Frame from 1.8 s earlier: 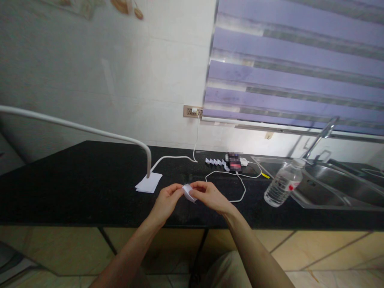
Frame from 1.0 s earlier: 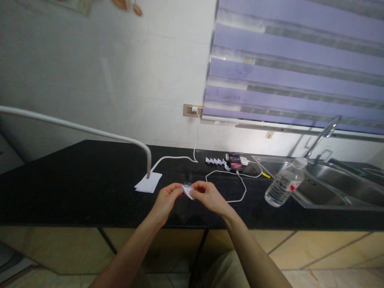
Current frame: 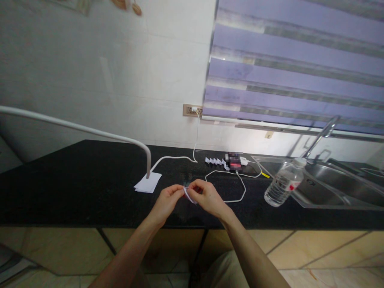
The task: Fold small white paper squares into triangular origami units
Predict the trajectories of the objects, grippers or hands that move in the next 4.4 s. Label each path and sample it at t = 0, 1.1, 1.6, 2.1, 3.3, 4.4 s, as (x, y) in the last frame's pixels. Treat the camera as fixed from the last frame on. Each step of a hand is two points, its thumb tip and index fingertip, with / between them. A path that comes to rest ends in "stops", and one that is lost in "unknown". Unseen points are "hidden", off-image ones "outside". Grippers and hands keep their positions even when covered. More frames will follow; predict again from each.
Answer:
left hand: (185, 190)/(189, 192) (185, 187)/(185, 185) (186, 189)/(186, 186) (185, 188)/(185, 185) (184, 192)/(185, 190) (186, 196)/(189, 200)

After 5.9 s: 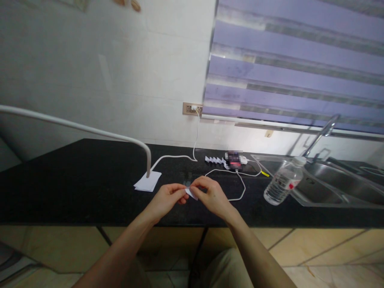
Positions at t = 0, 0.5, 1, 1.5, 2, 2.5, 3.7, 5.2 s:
small folded white paper: (191, 193) (188, 186) (189, 185) (188, 185) (189, 183) (189, 183) (190, 188) (191, 196)
left hand: (187, 191)/(191, 192) (187, 188)/(190, 188) (189, 190)/(191, 186) (189, 189)/(190, 189) (188, 184)/(189, 184) (187, 186)/(188, 184) (189, 188)/(188, 188) (188, 186)/(189, 188)

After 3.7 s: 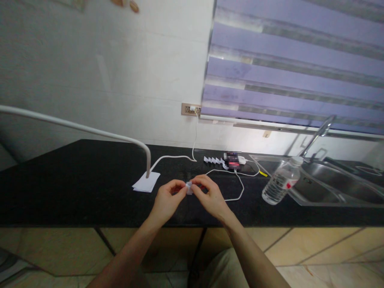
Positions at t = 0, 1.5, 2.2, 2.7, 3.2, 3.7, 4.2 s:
small folded white paper: (189, 188) (190, 196) (190, 192) (191, 185) (190, 183) (187, 181) (186, 181)
left hand: (188, 188)/(187, 188) (187, 186)/(187, 188) (186, 183)/(188, 187) (185, 179)/(187, 182) stops
right hand: (194, 186)/(190, 184) (190, 188)/(189, 189) (191, 187)/(186, 187) (192, 181)/(189, 182) (192, 180)/(190, 184) stops

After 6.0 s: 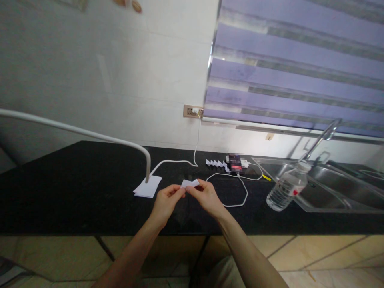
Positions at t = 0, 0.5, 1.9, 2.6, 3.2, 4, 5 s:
left hand: (185, 190)/(186, 192) (183, 189)/(184, 191) (190, 196)/(189, 185) stops

